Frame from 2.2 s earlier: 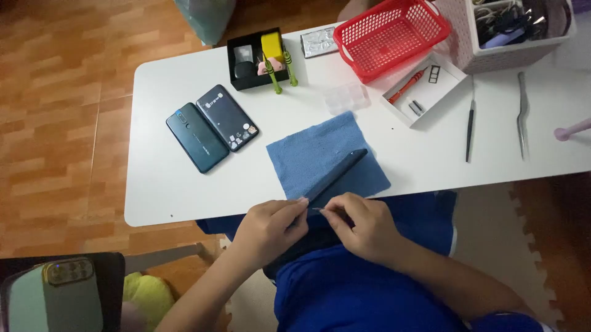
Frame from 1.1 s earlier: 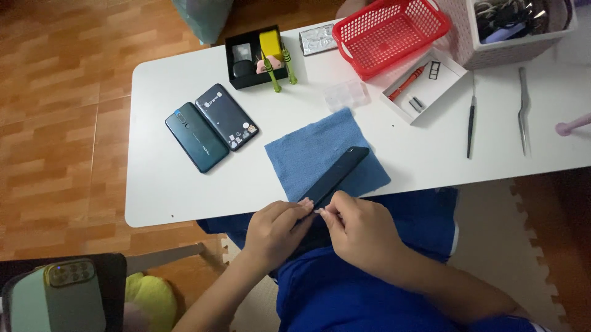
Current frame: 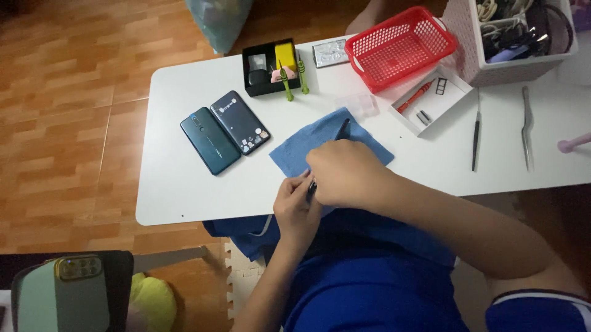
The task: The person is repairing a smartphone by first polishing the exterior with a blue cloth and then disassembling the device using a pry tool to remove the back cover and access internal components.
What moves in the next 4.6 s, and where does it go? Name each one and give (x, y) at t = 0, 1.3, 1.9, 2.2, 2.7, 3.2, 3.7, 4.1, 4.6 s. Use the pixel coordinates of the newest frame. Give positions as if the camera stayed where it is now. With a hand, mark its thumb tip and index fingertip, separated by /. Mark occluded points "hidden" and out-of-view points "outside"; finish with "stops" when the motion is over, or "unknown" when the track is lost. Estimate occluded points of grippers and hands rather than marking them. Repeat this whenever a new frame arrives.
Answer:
black smartphone: (332, 152) (328, 161) (343, 164) (339, 165) stops
left hand: (320, 185)/(314, 170) (327, 185)/(323, 174) (338, 192)/(340, 181) (336, 189)/(332, 179) (340, 193)/(331, 176) (343, 198)/(331, 177) (338, 203)/(330, 177) (335, 200)/(332, 177) (330, 204)/(329, 180)
right hand: (317, 172)/(331, 179) (335, 179)/(343, 193) (378, 140)/(385, 146) (365, 157)/(364, 161) (339, 203)/(345, 166) (337, 202)/(342, 168) (335, 201)/(345, 154) stops

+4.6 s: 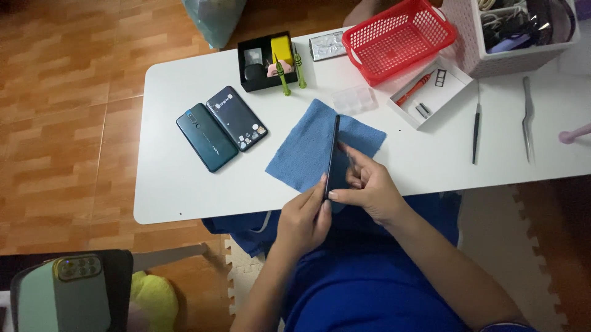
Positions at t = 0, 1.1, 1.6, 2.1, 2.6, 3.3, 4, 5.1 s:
black smartphone: (332, 162) (330, 158) (326, 158) (312, 155) (313, 159) (324, 155) stops
blue cloth: (325, 149) (321, 153) (316, 155) (309, 155) (310, 156) (314, 150) stops
left hand: (327, 200)/(326, 176) (333, 204)/(330, 176) (328, 202)/(328, 176) (321, 195)/(321, 158) (328, 202)/(328, 154) (329, 197)/(331, 160) (329, 195)/(336, 166) (334, 196)/(339, 167)
right hand: (328, 197)/(341, 145) (337, 199)/(336, 149) (336, 198)/(333, 149) (326, 192)/(315, 172) (334, 194)/(328, 183) (339, 188)/(327, 160) (346, 185)/(349, 193) (349, 182)/(355, 195)

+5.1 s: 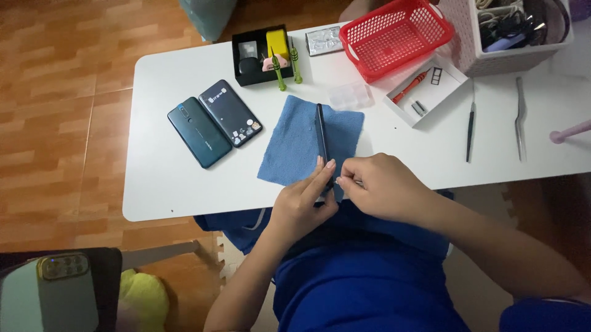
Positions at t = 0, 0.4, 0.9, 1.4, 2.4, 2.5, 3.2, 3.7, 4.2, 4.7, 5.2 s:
black smartphone: (323, 149) (325, 148) (324, 144) (370, 143) (365, 133) (356, 135) (329, 151) (345, 177) (332, 174) (336, 180) (338, 183)
blue cloth: (310, 146) (310, 146) (315, 144) (344, 152) stops
small metal pry tool: (338, 181) (359, 167) (388, 148) (420, 127) hidden hidden hidden hidden (359, 198) (361, 204) (365, 204)
left hand: (329, 192)/(335, 163) (334, 193)/(336, 164) (324, 188)/(323, 166) (289, 184)/(277, 170) (338, 177)/(308, 135) (349, 170)/(299, 121) (345, 170)/(322, 93) (352, 176)/(353, 108) (312, 133)/(321, 120) (316, 138)/(324, 125) (316, 139)/(325, 128)
right hand: (345, 178)/(350, 191) (338, 174)/(349, 192) (335, 174)/(343, 190) (418, 126)/(413, 139) (389, 154)/(404, 160) (381, 158)/(401, 170) (405, 154)/(382, 177) (386, 157)/(382, 169) (354, 202)/(346, 191) (355, 208)/(350, 197) (358, 206)/(354, 199)

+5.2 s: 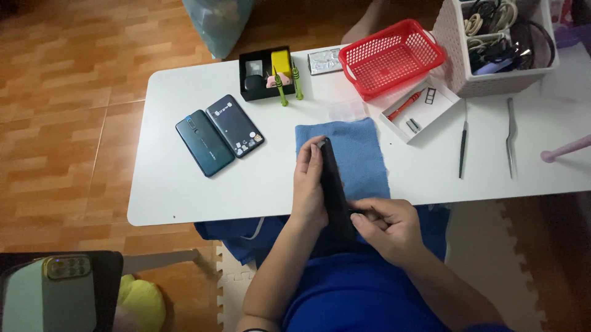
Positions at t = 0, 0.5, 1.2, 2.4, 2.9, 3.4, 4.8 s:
black smartphone: (335, 192) (334, 187) (333, 169) (322, 177) (330, 186) (334, 191) (332, 194)
small metal pry tool: (360, 213) (361, 209) (391, 179) (350, 199) (350, 191) (358, 192) (355, 193)
left hand: (315, 149)/(324, 139) (313, 146)/(321, 141) (314, 168)/(283, 147) (309, 144)/(322, 123) (319, 153)/(336, 133) (329, 158)/(344, 137) (326, 162)/(342, 140)
right hand: (354, 214)/(350, 207) (358, 210)/(349, 198) (380, 181)/(375, 201) (349, 189)/(347, 210) (342, 185)/(335, 193) (346, 182)/(339, 191) (347, 182)/(337, 190)

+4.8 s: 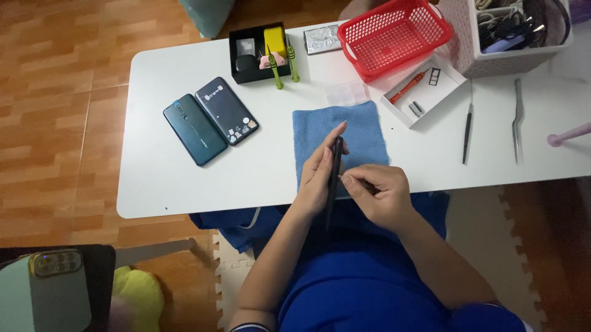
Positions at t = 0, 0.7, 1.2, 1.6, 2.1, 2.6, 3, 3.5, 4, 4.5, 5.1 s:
black smartphone: (333, 184) (345, 185) (346, 184) (346, 181) (344, 180) (342, 183) (339, 180) (342, 185) (340, 186) (341, 187) (346, 188)
small metal pry tool: (358, 183) (370, 177) (375, 173) (361, 161) (355, 159) (356, 164) (347, 161) (351, 165) (362, 180) (363, 180) (372, 178)
left hand: (327, 150)/(344, 126) (337, 154)/(348, 127) (340, 154)/(353, 128) (338, 151)/(351, 126) (333, 150)/(345, 126) (334, 149)/(349, 128) (323, 151)/(337, 127) (325, 160)/(339, 135) (324, 158)/(340, 137) (325, 160)/(341, 137) (332, 161)/(345, 136)
right hand: (349, 172)/(339, 181) (358, 168)/(350, 178) (360, 161)/(354, 174) (360, 158)/(355, 164) (355, 159)/(349, 159) (355, 160)/(348, 165) (352, 158)/(344, 162) (357, 164)/(347, 174) (352, 170)/(347, 181) (353, 170)/(347, 180) (359, 169)/(352, 176)

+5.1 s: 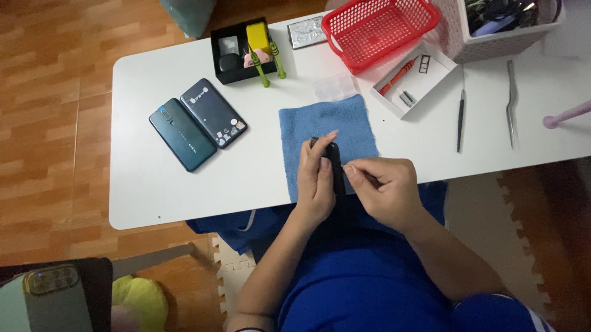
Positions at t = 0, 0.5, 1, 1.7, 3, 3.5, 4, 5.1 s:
black smartphone: (337, 186) (344, 186) (340, 184) (345, 182) (330, 190) (332, 190) (350, 183) (323, 152)
small metal pry tool: (363, 174) (372, 159) (367, 162) hidden (357, 170) (357, 172) (365, 162) (398, 133)
left hand: (322, 160)/(333, 133) (333, 158)/(339, 127) (327, 157)/(336, 126) (332, 157)/(340, 126) (318, 167)/(330, 145) (319, 167)/(328, 145) (351, 184)/(355, 161) (303, 122)/(311, 96)
right hand: (349, 167)/(343, 174) (357, 156)/(357, 170) (353, 155)/(346, 169) (357, 148)/(349, 160) (342, 163)/(341, 181) (342, 163)/(339, 180) (344, 164)/(350, 177) (333, 192)/(336, 135)

